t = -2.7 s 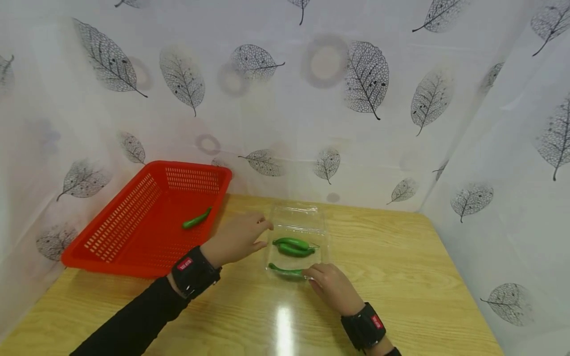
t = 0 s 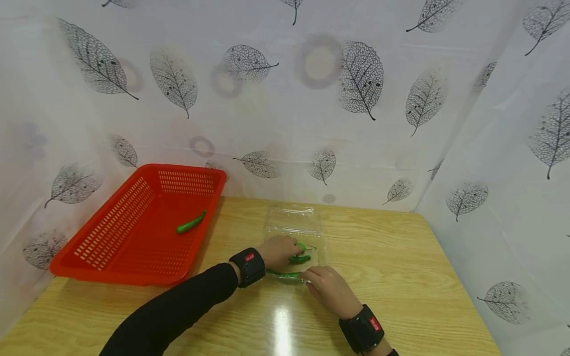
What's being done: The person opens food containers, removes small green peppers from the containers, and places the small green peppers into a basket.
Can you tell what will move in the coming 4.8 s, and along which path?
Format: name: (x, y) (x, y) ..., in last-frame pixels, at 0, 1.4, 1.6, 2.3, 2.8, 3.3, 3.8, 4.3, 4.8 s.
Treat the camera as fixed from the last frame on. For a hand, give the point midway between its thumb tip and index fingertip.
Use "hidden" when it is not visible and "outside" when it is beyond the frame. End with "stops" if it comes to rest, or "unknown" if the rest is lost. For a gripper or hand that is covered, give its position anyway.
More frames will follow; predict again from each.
small green pepper: (297, 260) (298, 266) (298, 266) (298, 263) (294, 253) (284, 234) (252, 203) (204, 190) (187, 194)
left hand: (295, 259) (295, 269) (295, 269) (294, 266) (292, 258) (281, 238) (252, 209) (205, 194) (188, 197)

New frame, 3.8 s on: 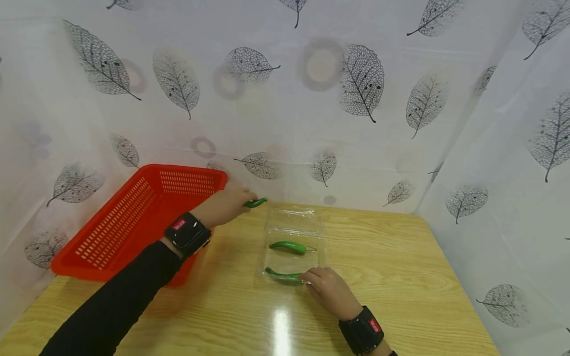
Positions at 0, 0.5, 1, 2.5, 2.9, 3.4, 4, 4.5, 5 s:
small green pepper: (253, 204) (205, 190) (188, 194) (182, 211) (182, 215) (182, 217) (182, 218) (173, 223) (173, 223)
left hand: (253, 209) (206, 195) (190, 198) (180, 215) (179, 219) (178, 221) (178, 222) (178, 213) (199, 201)

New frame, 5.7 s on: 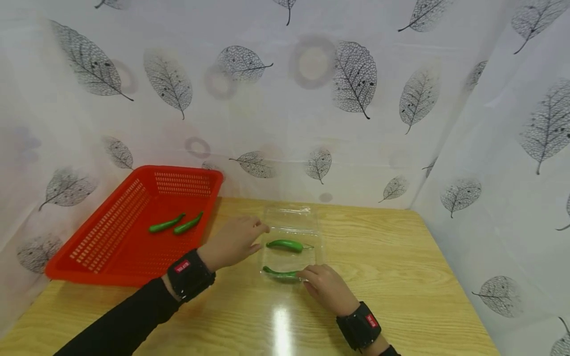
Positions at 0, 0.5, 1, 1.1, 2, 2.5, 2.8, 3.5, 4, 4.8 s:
small green pepper: (281, 275) (281, 275) (281, 275) (281, 275) (291, 269) (292, 271) (293, 268) (294, 265) (294, 266) (293, 260)
left hand: (264, 241) (284, 266) (287, 271) (288, 272) (291, 273) (293, 274) (295, 273) (293, 268) (294, 270) (292, 264)

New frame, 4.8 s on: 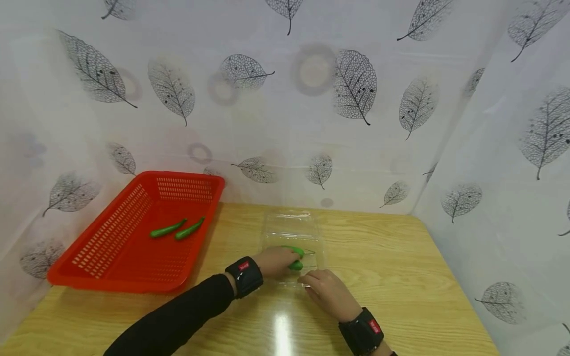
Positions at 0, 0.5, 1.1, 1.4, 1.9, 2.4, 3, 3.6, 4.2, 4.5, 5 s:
small green pepper: (294, 265) (293, 260) (287, 250) (266, 234) (221, 210) (180, 198) (167, 204) (168, 212) (167, 217) stops
left hand: (293, 269) (292, 265) (286, 254) (268, 241) (225, 213) (182, 202) (164, 207) (166, 215) (163, 224) stops

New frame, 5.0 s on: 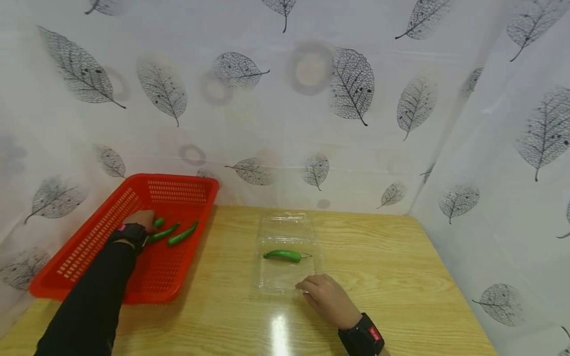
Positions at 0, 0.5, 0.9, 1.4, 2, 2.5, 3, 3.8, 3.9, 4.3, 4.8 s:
small green pepper: (158, 222) (147, 230) stops
small green pepper: (283, 255) (283, 255) (283, 255) (283, 255) (283, 255) (283, 255) (283, 255) (296, 260) (296, 260) (296, 262) (297, 266)
left hand: (154, 229) (153, 213) (176, 203) (231, 215) (259, 222) (283, 247) (288, 256) (290, 253) (290, 253) (291, 255) (291, 261)

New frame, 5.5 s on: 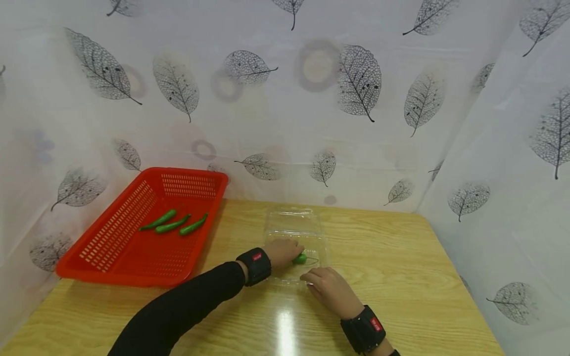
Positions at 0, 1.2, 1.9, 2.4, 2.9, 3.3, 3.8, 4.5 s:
small green pepper: (298, 259) (289, 237) (256, 208) (217, 191) (191, 190) (186, 206) (181, 225) (173, 241)
left hand: (295, 257) (285, 240) (257, 212) (217, 196) (190, 192) (185, 211) (182, 228) (174, 245)

